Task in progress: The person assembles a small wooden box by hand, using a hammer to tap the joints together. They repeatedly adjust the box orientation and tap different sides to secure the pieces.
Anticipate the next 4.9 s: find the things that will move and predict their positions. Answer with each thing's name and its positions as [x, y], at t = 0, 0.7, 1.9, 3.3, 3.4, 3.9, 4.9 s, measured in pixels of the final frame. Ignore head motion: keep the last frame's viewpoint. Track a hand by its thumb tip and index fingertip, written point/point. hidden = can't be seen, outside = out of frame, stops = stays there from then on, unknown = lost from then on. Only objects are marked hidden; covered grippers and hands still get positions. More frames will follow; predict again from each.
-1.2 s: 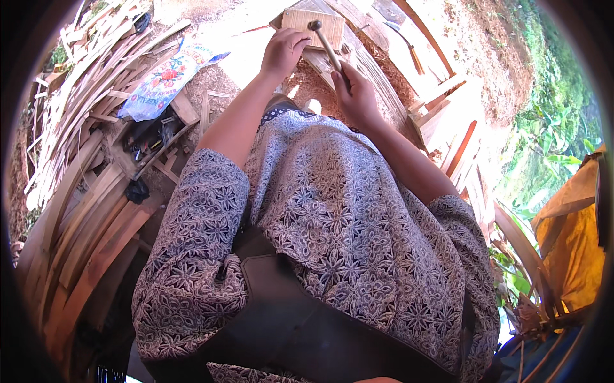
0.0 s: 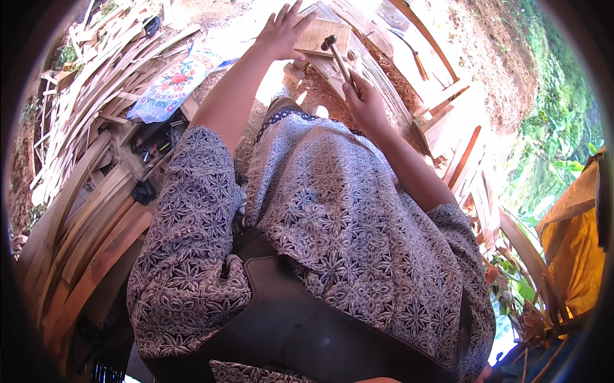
hammer with wooden handle: [340, 61] [347, 30] [338, 50] [356, 66] [376, 37] [385, 40] [370, 39]
left hand: [303, 50]/[312, 15] [312, 50]/[298, 16] [315, 50]/[303, 16] [327, 64]/[310, 29] stops
right hand: [345, 83]/[347, 73] [350, 58]/[357, 42] [345, 72]/[350, 57] [360, 88]/[364, 73] [370, 79]/[376, 55] [364, 80]/[371, 54] [368, 75]/[373, 55]

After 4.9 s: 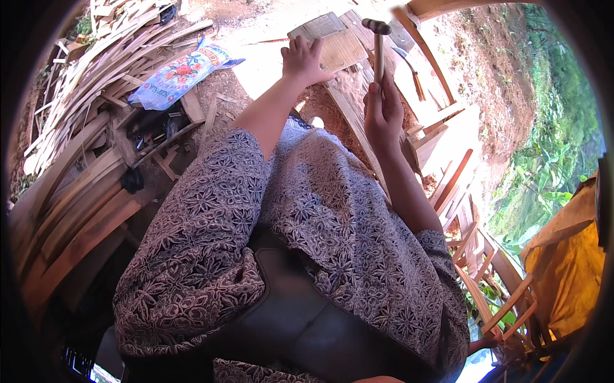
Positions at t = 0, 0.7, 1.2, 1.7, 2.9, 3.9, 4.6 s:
hammer with wooden handle: [379, 54] [359, 70] [407, 65] [364, 79] [361, 95] stops
small light wooden board: [338, 52] [339, 51] [339, 51] [341, 50] [341, 51] [353, 46] [353, 46]
left hand: [329, 73]/[318, 37] [329, 75]/[319, 39] [330, 76]/[319, 39] [334, 78]/[325, 41] [331, 76]/[323, 39] [341, 50]/[352, 46] [335, 78]/[347, 50]
right hand: [372, 87]/[379, 69] [359, 96]/[363, 83] [379, 88]/[381, 69] [365, 100]/[370, 89] [365, 113]/[351, 114] [372, 118]/[347, 117] [367, 112]/[350, 107]

